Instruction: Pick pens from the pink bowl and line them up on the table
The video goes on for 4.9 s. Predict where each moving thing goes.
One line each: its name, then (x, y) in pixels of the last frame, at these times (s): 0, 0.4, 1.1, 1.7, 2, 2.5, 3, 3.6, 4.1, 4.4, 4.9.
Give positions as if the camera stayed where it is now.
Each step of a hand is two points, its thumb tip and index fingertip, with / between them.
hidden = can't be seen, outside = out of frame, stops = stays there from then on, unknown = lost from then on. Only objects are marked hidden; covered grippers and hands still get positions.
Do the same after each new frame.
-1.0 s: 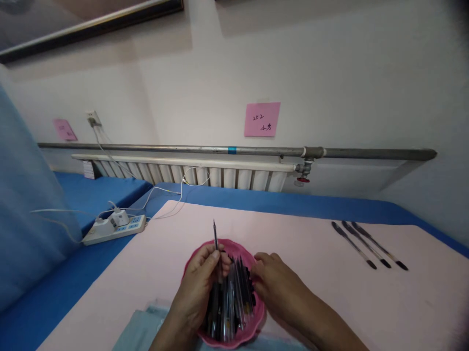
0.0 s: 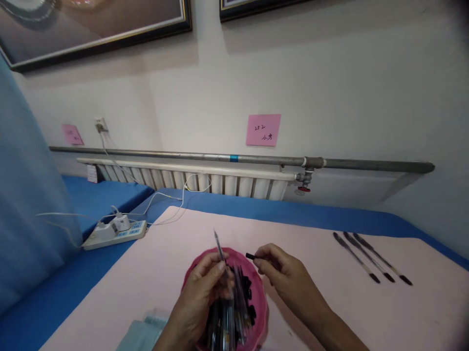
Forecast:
clear pen with black grip: (222, 257) (240, 269) (240, 276) (238, 268) (225, 261) (218, 262) (222, 263) (224, 264) stops
black pen grip sleeve: (251, 256) (268, 246) (252, 262) (243, 254) (230, 245) (211, 242) (203, 252) stops
left hand: (225, 261)/(228, 256) (237, 274)/(243, 272) (244, 275)/(247, 281) (238, 267)/(239, 274) (226, 261)/(230, 264) (219, 257)/(221, 257) (222, 257)/(219, 258) (223, 259)/(221, 258) (227, 262)/(224, 261) (226, 262)/(224, 260) (224, 260)/(221, 260)
right hand: (256, 258)/(256, 263) (276, 243)/(272, 242) (255, 258)/(254, 244) (250, 262)/(248, 251) (259, 301)/(247, 302) (253, 293)/(245, 295) (246, 276)/(244, 271) (249, 279)/(241, 273) (248, 277)/(248, 291) (246, 280)/(244, 290) (249, 285)/(242, 285)

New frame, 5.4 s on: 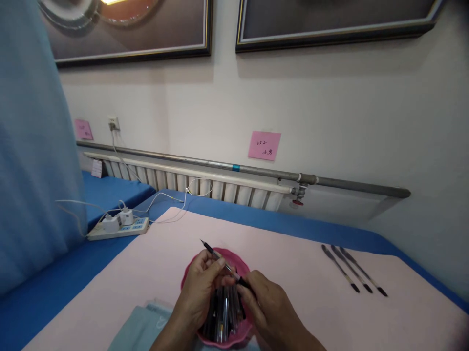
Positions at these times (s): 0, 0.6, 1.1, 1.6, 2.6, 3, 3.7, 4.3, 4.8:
clear pen with black grip: (226, 265) (229, 267) (251, 260) (251, 262) (251, 263) (250, 265) (241, 265) (233, 269) (233, 271)
black pen grip sleeve: (209, 249) (222, 252) (246, 240) (247, 243) (247, 243) (245, 244) (234, 255) (223, 264) (221, 267)
left hand: (227, 256)/(223, 260) (229, 265)/(228, 261) (187, 253)/(189, 253) (191, 275)/(199, 274) (192, 269)/(200, 265) (201, 268)/(204, 264) (208, 255)/(210, 261) (213, 258)/(212, 263) (215, 260)/(213, 263)
right hand: (241, 285)/(242, 296) (234, 283)/(233, 293) (249, 269)/(247, 276) (249, 269)/(249, 280) (249, 272)/(248, 281) (248, 272)/(245, 281) (246, 276)/(243, 282) stops

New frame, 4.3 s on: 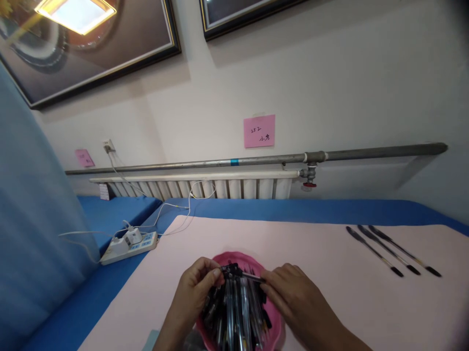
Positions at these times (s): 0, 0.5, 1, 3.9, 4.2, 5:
clear pen with black grip: (246, 275) (246, 279) (243, 283) (240, 283) (240, 289) (308, 284)
black pen grip sleeve: (234, 271) (232, 275) (229, 272) (228, 269) (227, 274) (295, 263)
left hand: (221, 268)/(221, 273) (224, 270)/(222, 273) (221, 261)/(219, 265) (220, 258)/(229, 258) (222, 262)/(222, 269) (203, 260)/(203, 259)
right hand: (264, 281)/(259, 283) (264, 282)/(259, 285) (258, 298)/(254, 303) unknown

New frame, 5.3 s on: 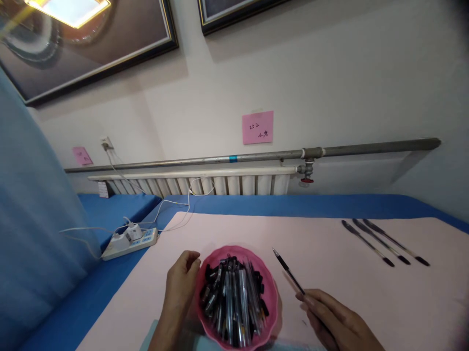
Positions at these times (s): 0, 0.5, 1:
left hand: (200, 257)/(201, 256) (204, 271)/(212, 271) (207, 269)/(214, 271)
right hand: (302, 296)/(294, 298) (299, 297)/(295, 308) (297, 297)/(300, 313)

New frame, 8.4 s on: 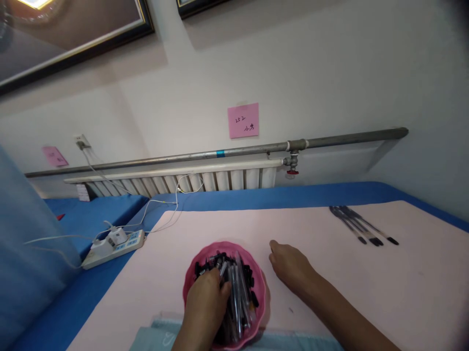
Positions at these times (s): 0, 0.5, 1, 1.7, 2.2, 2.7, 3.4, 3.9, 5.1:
clear pen barrel: (222, 270) (222, 270) (223, 270) (233, 274) (238, 277) (227, 272) (211, 265) (206, 267) (205, 258)
black ink refill: hidden hidden (254, 237) (255, 238) (251, 240) (233, 249) (208, 260) (203, 262) (200, 257)
right hand: (276, 254)/(272, 255) (258, 247)/(255, 256) (245, 241)/(248, 252) (245, 242)/(245, 253) (244, 247)/(248, 258) (259, 245)/(258, 254) (258, 280)/(250, 280) (257, 278)/(249, 284) (233, 262)/(237, 260)

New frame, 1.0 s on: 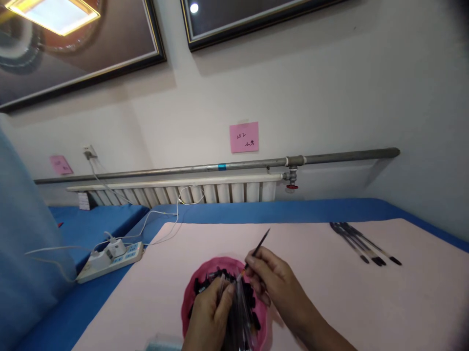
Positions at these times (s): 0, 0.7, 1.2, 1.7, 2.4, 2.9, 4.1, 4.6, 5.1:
clear pen barrel: (223, 288) (233, 293) (238, 296) (227, 290) (211, 282) (206, 284) (205, 273) (205, 274) (208, 277)
black ink refill: (255, 253) (256, 254) (252, 256) (233, 265) (209, 276) (203, 278) (200, 273) (200, 273) (203, 276)
black pen end cap: hidden hidden hidden hidden hidden hidden (228, 276) (230, 277) (236, 284)
left hand: (235, 283)/(236, 302) (242, 289)/(249, 306) (242, 300)/(245, 318) unknown
right hand: (246, 257)/(248, 269) (245, 258)/(246, 269) (245, 263)/(249, 275) (260, 261)/(258, 271) (259, 299)/(251, 300) (258, 297)/(250, 304) (233, 279)/(237, 277) (233, 279)/(234, 280) (231, 286)/(228, 276)

